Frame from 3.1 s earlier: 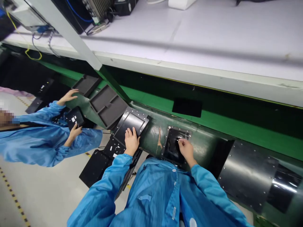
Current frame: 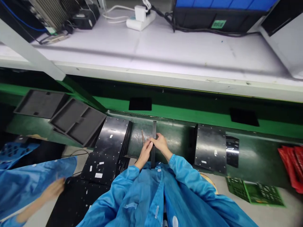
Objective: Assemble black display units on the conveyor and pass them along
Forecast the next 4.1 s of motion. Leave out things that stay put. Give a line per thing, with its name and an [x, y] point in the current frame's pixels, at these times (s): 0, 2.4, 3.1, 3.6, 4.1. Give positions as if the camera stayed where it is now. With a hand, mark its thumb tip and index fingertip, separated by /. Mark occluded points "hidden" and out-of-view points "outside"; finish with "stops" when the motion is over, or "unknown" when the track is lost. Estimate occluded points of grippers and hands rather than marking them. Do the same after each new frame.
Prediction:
black fixture cover with studs: [153, 144] [115, 136] stops
black fixture base frame: [155, 144] [160, 137] [167, 139] stops
glossy black display panel: [140, 104] [129, 96] [166, 137] [165, 141] [162, 140]
left hand: [151, 141]/[153, 138] [123, 97]/[118, 98] [154, 144]/[149, 141] [162, 136]/[160, 134] [156, 140]/[152, 136]
right hand: [150, 138]/[153, 135] [161, 138]/[161, 140] [184, 140]/[177, 138] [167, 156]/[167, 154] [159, 151]/[161, 152]

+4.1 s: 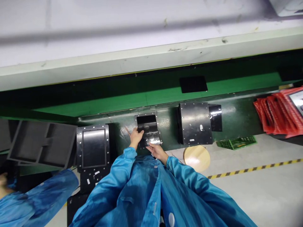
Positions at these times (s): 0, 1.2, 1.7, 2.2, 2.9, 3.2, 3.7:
left hand: [142, 132]/[138, 129] [141, 135]/[139, 133] [140, 137]/[137, 132] [142, 133]/[141, 133] [143, 144]/[138, 146] [143, 145]/[138, 144] unknown
right hand: [148, 143]/[151, 143] [159, 131]/[160, 134] [157, 132]/[158, 129] [157, 130]/[157, 129] [159, 141]/[162, 141] [159, 143]/[162, 142] [159, 144]/[162, 142]

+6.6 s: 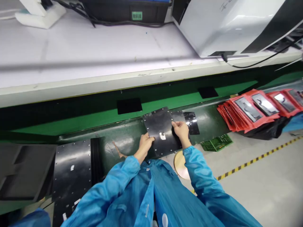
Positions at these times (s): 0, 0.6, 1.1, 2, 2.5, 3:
black fixture cover with studs: [162, 132] [173, 128] stops
black fixture cover with studs: [72, 172] [75, 163] [95, 158] [106, 151] [97, 157] [101, 152]
black fixture base frame: hidden hidden [103, 157] [114, 147] [115, 150] [127, 144]
left hand: [152, 140]/[153, 138] [66, 164]/[55, 167] [95, 156]/[84, 159] [106, 152]/[111, 150] [99, 158]/[104, 163] [85, 159]/[89, 160]
right hand: [172, 124]/[174, 125] [148, 132]/[149, 132] [101, 154]/[104, 150] [106, 149]/[110, 143] [102, 156]/[109, 149] [124, 140]/[123, 136]

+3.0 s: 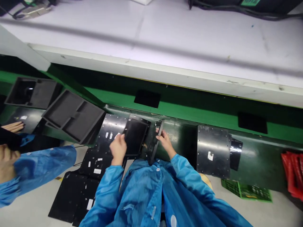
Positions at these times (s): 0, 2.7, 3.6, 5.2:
black fixture cover with studs: [134, 137] [112, 136] stops
glossy black display panel: [147, 98] [161, 139] [161, 138] [159, 140]
left hand: [121, 136]/[122, 137] [151, 148]/[147, 147] [150, 151]/[147, 147] [138, 135]/[132, 126]
right hand: [157, 137]/[157, 132] [162, 136]/[165, 135] [165, 155]/[169, 152] [171, 131]/[172, 129]

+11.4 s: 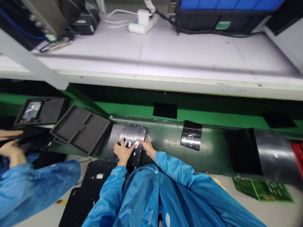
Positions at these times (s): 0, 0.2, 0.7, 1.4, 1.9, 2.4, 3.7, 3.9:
black fixture cover with studs: [133, 144] [147, 146] [152, 144] [124, 142] [122, 139] stops
black fixture base frame: [134, 146] [149, 147] [155, 144] [163, 141] stops
glossy black display panel: [165, 110] [165, 110] [165, 110] [165, 110] [161, 103] hidden [166, 139] [167, 139]
left hand: [134, 145]/[123, 139] [147, 146]/[143, 140] [156, 147]/[154, 143] [114, 139]/[115, 140] [149, 114]/[141, 109] unknown

